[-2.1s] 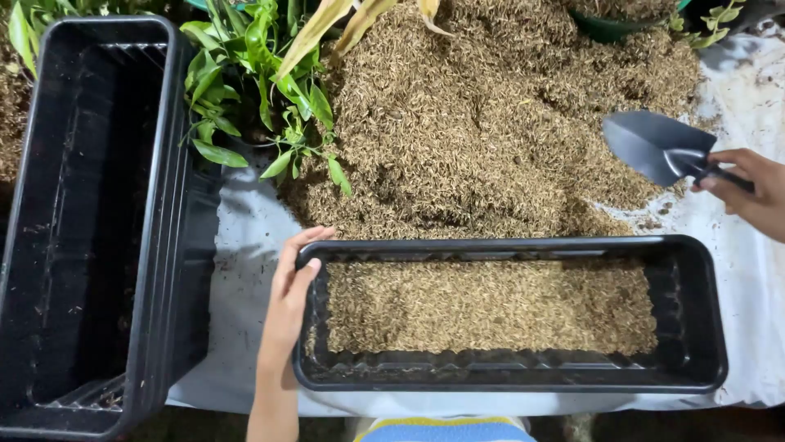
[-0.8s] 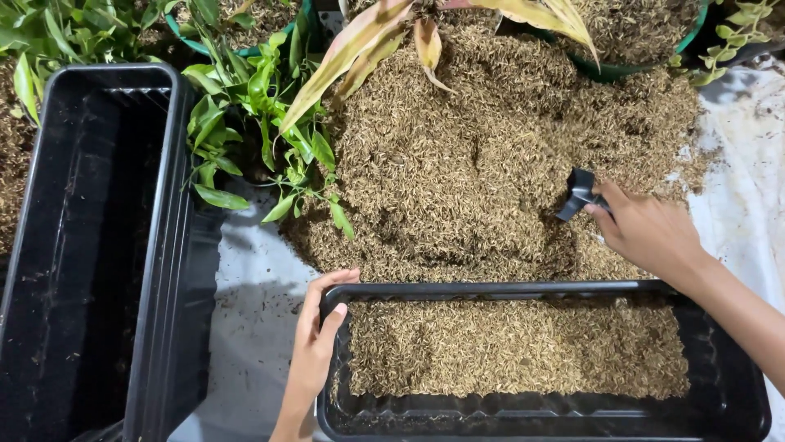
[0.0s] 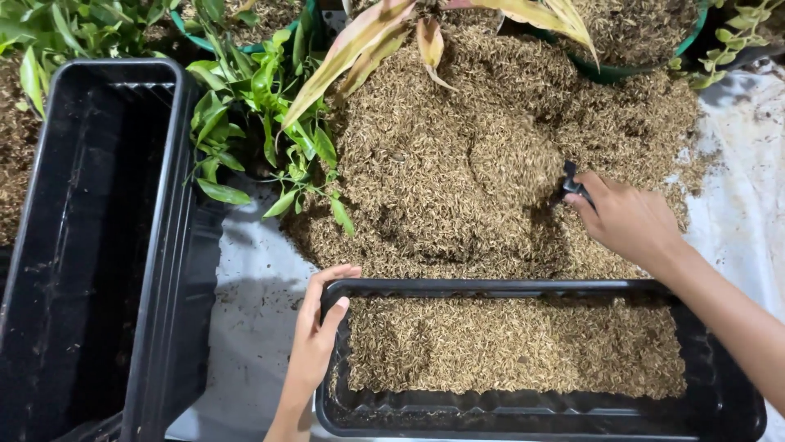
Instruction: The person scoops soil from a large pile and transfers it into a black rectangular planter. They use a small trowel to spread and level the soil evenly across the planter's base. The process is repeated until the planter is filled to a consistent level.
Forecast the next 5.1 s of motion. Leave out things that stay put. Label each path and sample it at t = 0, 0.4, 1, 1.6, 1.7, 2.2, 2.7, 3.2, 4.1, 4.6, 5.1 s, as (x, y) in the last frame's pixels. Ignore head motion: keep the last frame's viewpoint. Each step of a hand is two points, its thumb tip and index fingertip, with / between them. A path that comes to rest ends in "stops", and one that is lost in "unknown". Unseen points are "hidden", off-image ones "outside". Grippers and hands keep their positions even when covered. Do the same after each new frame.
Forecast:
black hand trowel: (570, 182) (561, 186) (546, 183) (558, 178) (562, 179) (572, 179) (572, 197) (584, 226) (427, 309) (506, 294) (727, 208)
black rectangular planter with soil: (540, 360) (540, 359) (543, 361) (543, 365) (543, 366) (541, 367) (543, 369) (540, 369) (532, 364) (537, 363) (484, 357)
left hand: (347, 295)/(350, 267) (350, 293)/(355, 268) (351, 295)/(354, 267) (349, 298)/(354, 269) (348, 298)/(353, 269) (346, 299)/(351, 270) (345, 300)/(351, 273) (345, 301)/(349, 272) (330, 300)/(348, 274) (339, 318)/(344, 294) (290, 321)/(299, 293)
right hand: (570, 195)/(579, 180) (550, 189)/(553, 181) (540, 191)/(541, 175) (548, 189)/(552, 172) (553, 190)/(558, 200) (555, 187)/(572, 203) (555, 206)/(571, 220) (567, 235)/(578, 245) (480, 331)/(468, 312) (551, 328)/(543, 290) (743, 234)/(745, 222)

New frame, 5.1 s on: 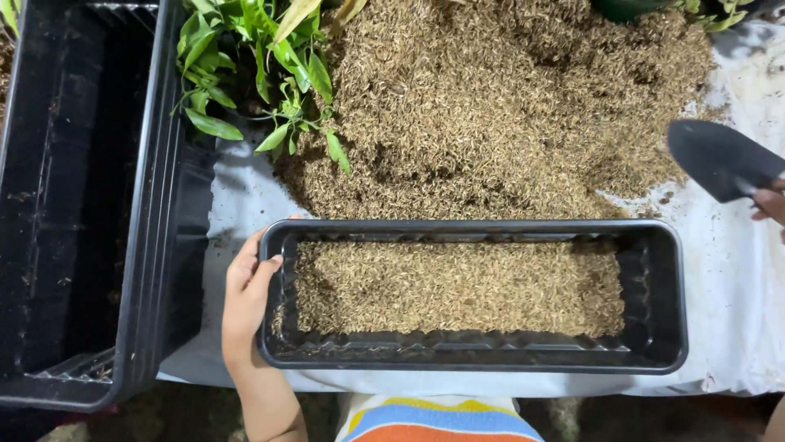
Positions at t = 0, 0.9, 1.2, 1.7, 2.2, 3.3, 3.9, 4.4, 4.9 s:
black hand trowel: (726, 162) (591, 156) (585, 161) (607, 151) (614, 148) (522, 283) (548, 246) (648, 276) (704, 294)
black rectangular planter with soil: (472, 296) (478, 299) (477, 296) (478, 297) (476, 297) (476, 296) (473, 298) (426, 304) (425, 307)
left hand: (278, 256)/(288, 230) (283, 256)/(292, 228) (283, 255)/(291, 231) (284, 255)/(290, 231) (280, 258)/(292, 227) (280, 258)/(283, 232) (278, 259)/(286, 233) (235, 270)/(240, 241) (230, 273)/(235, 247)
right hand: (739, 188)/(742, 177) (579, 161)/(599, 176) (573, 164)/(586, 181) (598, 158)/(613, 177) (611, 155)/(627, 175) (525, 292)/(520, 270) (588, 273)/(596, 247) unknown

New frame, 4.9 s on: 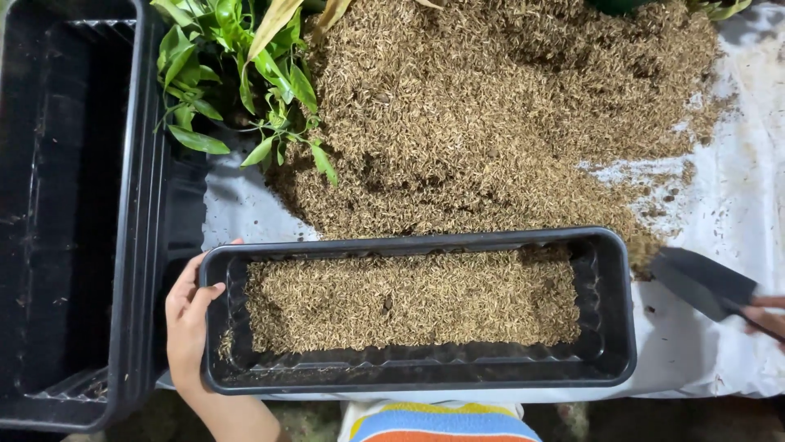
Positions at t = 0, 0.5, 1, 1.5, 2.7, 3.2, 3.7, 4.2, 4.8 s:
black hand trowel: (711, 287) (582, 184) (577, 171) (585, 163) (614, 170) (633, 263) (583, 282) (594, 297) (566, 255)
black rectangular planter with soil: (420, 312) (421, 312) (422, 311) (421, 312) (420, 309) (419, 311) (419, 311) (437, 307) (503, 304)
left hand: (219, 283)/(224, 258) (226, 283)/(231, 254) (225, 284)/(234, 257) (226, 282)/(231, 257) (225, 284)/(230, 257) (224, 286)/(232, 259) (224, 285)/(232, 256) (239, 285)/(242, 256) (295, 274)/(297, 253)
right hand: (746, 303)/(752, 303) (573, 188)/(581, 202) (571, 176)/(584, 195) (581, 166)/(597, 187) (622, 171)/(636, 193) (628, 280)/(597, 250) (627, 313)/(631, 280) (623, 316)/(637, 291) (539, 291)/(533, 286)

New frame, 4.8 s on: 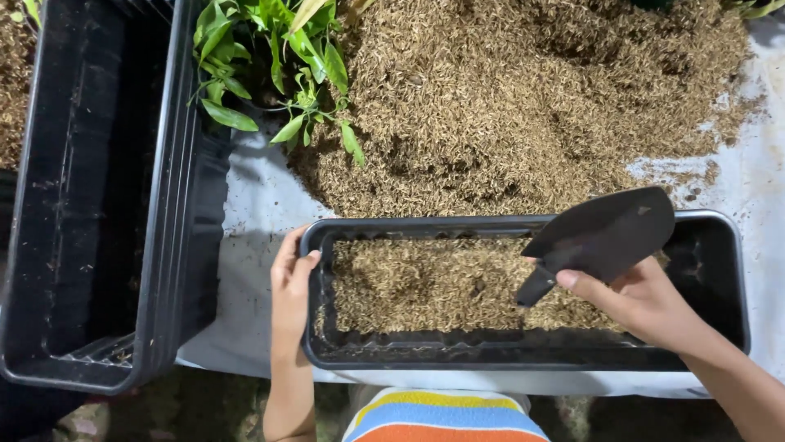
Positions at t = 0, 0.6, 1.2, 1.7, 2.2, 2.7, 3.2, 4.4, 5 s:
black hand trowel: (595, 242) (473, 274) (412, 285) (373, 278) (380, 262) (375, 307) (378, 339) (368, 268) (370, 290)
black rectangular planter with soil: (525, 292) (546, 298) stops
left hand: (319, 253)/(322, 233) (333, 235)/(355, 229) (346, 216)/(358, 228) (327, 236)/(354, 228) (331, 234)/(362, 226) stops
right hand: (566, 277)/(559, 273) (507, 277)/(473, 263) (448, 286)/(405, 276) (409, 272)/(370, 275) (415, 256)/(378, 253) (404, 301)/(366, 300) (410, 322)/(365, 335) (397, 259)/(358, 258) (402, 270)/(362, 278)

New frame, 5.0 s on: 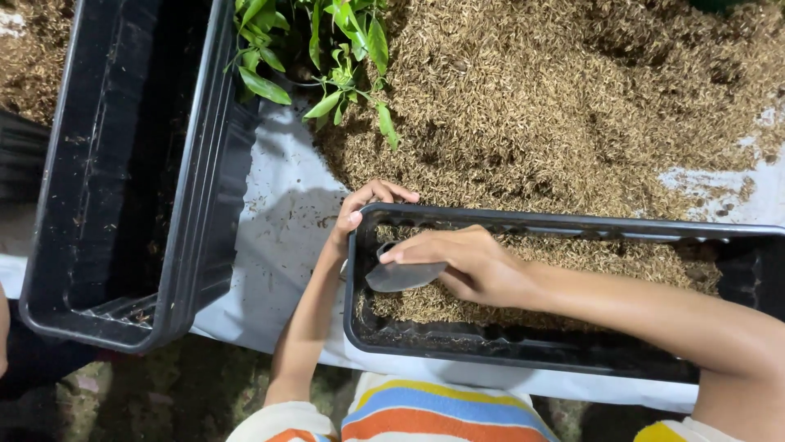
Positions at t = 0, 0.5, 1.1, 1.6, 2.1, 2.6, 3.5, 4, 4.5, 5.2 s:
black hand trowel: (402, 274) (405, 285) (397, 335) (432, 325) (460, 316) (438, 261) (431, 291) (455, 251) (445, 267) (425, 250)
right hand: (435, 257)/(397, 261) (437, 270)/(396, 270) (421, 312)/(388, 321) (452, 310)/(421, 311) (487, 293)/(454, 291) (468, 250)/(438, 250) (458, 275)/(422, 277) (488, 248)/(455, 242) (471, 252)/(440, 250) (458, 242)/(427, 241)

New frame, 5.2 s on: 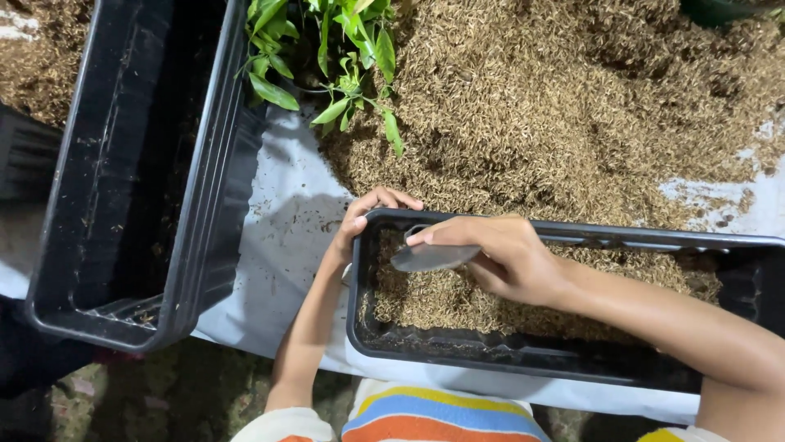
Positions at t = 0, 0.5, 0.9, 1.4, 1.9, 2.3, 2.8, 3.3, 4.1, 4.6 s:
black hand trowel: (430, 255) (424, 268) (420, 286) (482, 271) (478, 304) (492, 323) (501, 284) (521, 281) (501, 290) (546, 285)
right hand: (463, 248)/(432, 246) (448, 251)/(416, 251) (455, 265)/(416, 268) (515, 262)/(476, 256) (507, 295)/(473, 291) (513, 301)/(483, 305) (522, 277)/(496, 270) (525, 283)/(511, 263) (509, 287)/(495, 271) (560, 283)/(543, 266)

